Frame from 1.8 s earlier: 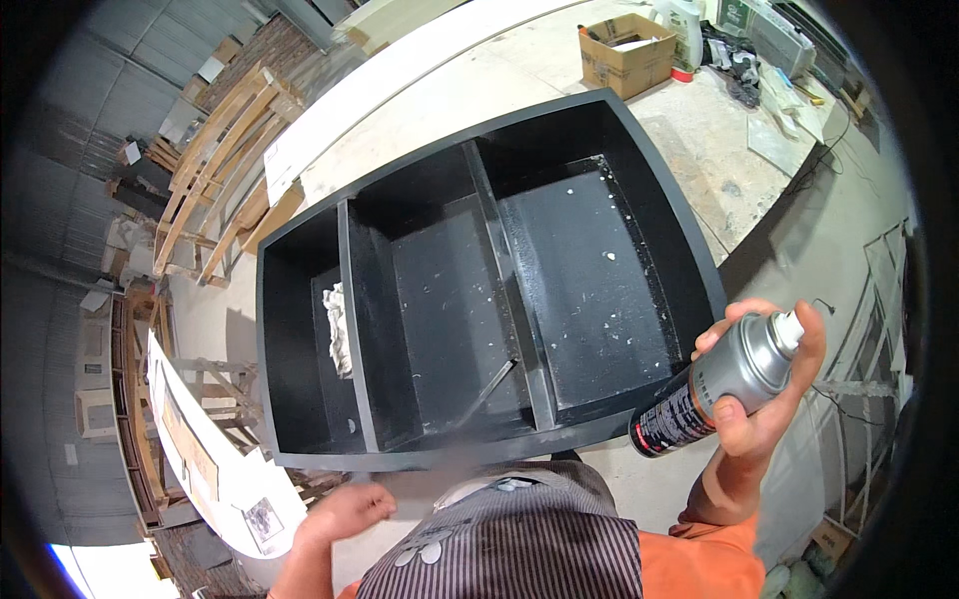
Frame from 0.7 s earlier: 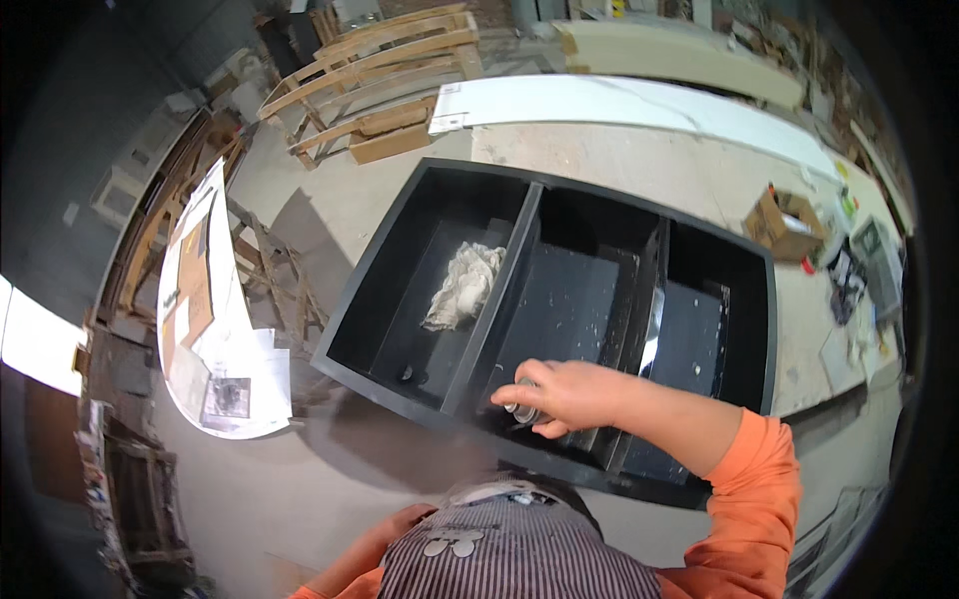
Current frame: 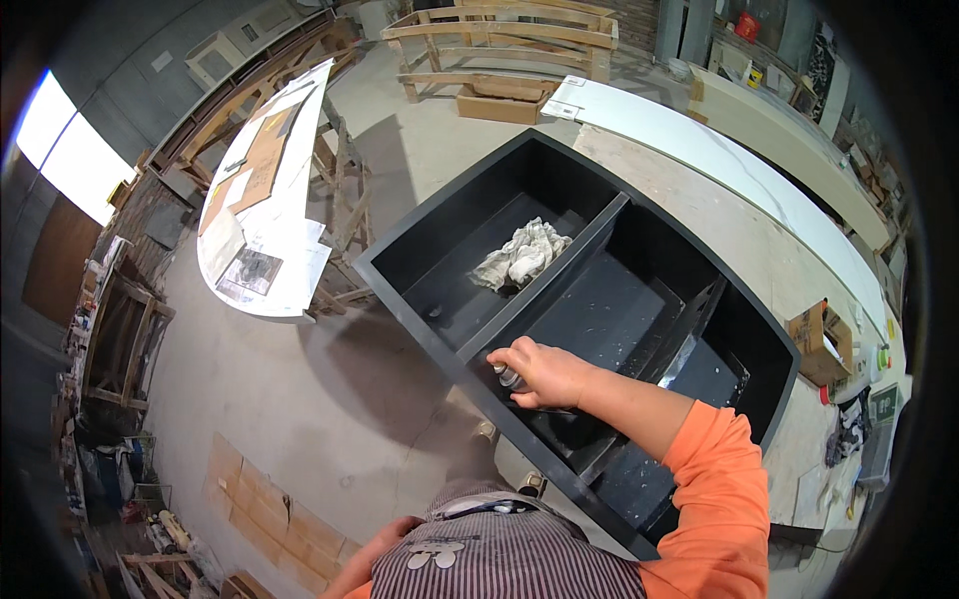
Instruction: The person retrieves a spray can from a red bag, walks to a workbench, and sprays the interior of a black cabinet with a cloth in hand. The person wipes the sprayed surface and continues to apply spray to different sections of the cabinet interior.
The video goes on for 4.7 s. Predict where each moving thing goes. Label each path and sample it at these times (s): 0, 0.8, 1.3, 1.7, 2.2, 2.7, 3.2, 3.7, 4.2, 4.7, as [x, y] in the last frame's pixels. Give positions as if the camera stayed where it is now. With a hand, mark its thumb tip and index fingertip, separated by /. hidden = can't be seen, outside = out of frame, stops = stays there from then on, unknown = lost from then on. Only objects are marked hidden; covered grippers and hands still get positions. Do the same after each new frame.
black and silver spray can: [514, 379] [820, 445] [779, 562] [765, 564] [746, 552] [724, 564] [714, 583] [748, 540] [620, 485] [624, 479]
left hand: [425, 535]/[427, 522] [431, 516]/[439, 508] [434, 507]/[438, 503] [435, 515]/[437, 513] [430, 526]/[433, 524] [434, 525]/[436, 523] [424, 535]/[427, 532] [440, 540]/[443, 536] [432, 543]/[437, 539] [432, 547]/[438, 541]
right hand: [515, 399]/[492, 360] [822, 447]/[885, 408] [773, 564]/[825, 557] [759, 561]/[807, 559] [742, 547]/[788, 541] [720, 559]/[765, 552] [712, 581]/[758, 572] [698, 561]/[772, 533] [613, 502]/[606, 464] [616, 497]/[610, 455]

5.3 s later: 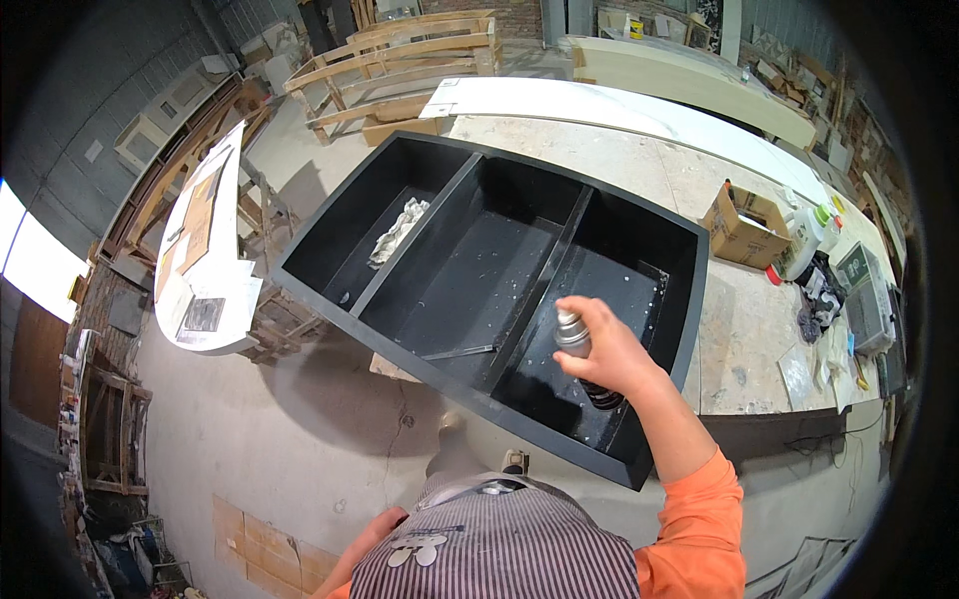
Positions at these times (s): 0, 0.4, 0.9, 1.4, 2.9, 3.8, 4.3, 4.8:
black and silver spray can: [583, 352] [701, 367] [656, 564] [705, 595] [846, 526] hidden hidden hidden
left hand: [410, 526]/[414, 521] [407, 516]/[412, 511] [439, 514]/[436, 511] [511, 496]/[507, 486] [837, 481]/[831, 479] unknown
right hand: [564, 357]/[565, 304] [695, 371]/[761, 297] [663, 558]/[726, 529] [703, 588]/[750, 579] unknown

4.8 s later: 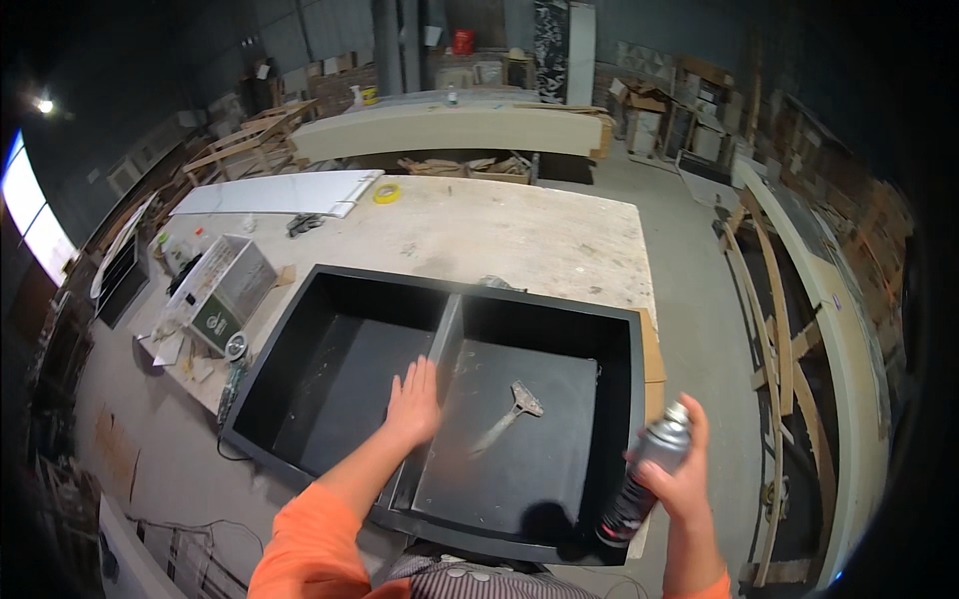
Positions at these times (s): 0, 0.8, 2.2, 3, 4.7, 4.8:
black and silver spray can: [643, 476] [501, 348] [499, 340] [500, 354] [483, 428] [481, 434]
left hand: [434, 403]/[426, 362] outside outside stops
right hand: [642, 467]/[679, 398] [482, 342]/[484, 297] [479, 335]/[476, 294] [478, 352]/[472, 311] [466, 436]/[447, 393] [465, 442]/[445, 401]

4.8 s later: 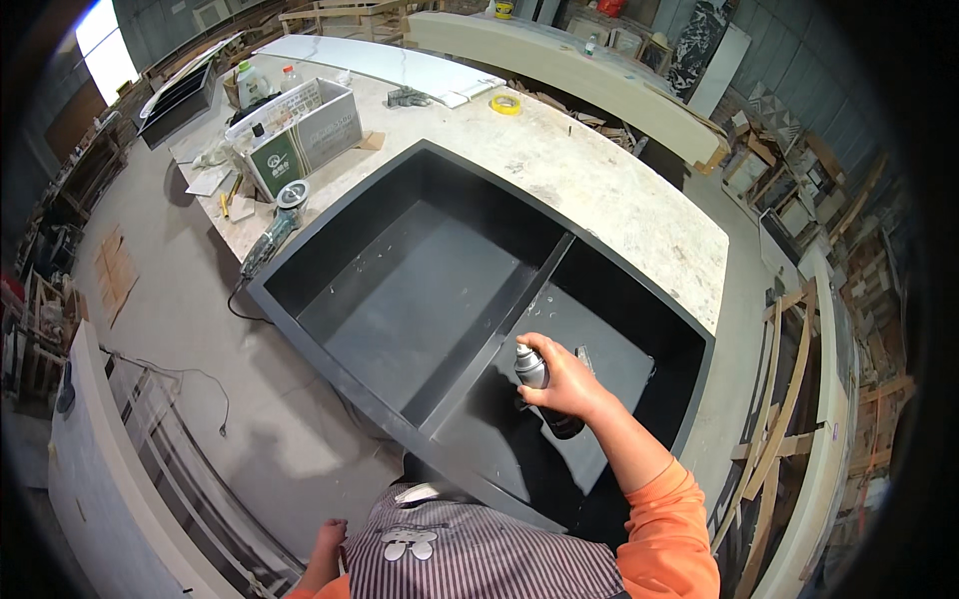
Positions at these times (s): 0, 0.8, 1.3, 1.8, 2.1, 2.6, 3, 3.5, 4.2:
black and silver spray can: [544, 388] [492, 432] [491, 438] [530, 410] [531, 405] [595, 405] [606, 430] [605, 437] [595, 432]
left hand: [346, 519]/[345, 522] [348, 526]/[349, 526] [349, 526]/[349, 527] [340, 512]/[338, 517] [338, 505]/[336, 508] [351, 510]/[350, 514] [349, 510]/[348, 514] [349, 501]/[348, 505] [355, 496]/[353, 501]
right hand: [524, 390]/[522, 339] [488, 451]/[464, 403] [490, 457]/[465, 412] [515, 420]/[522, 366] [519, 413]/[529, 359] [587, 403]/[625, 352] [599, 435]/[635, 397] [608, 446]/[652, 406] [591, 490]/[596, 482]

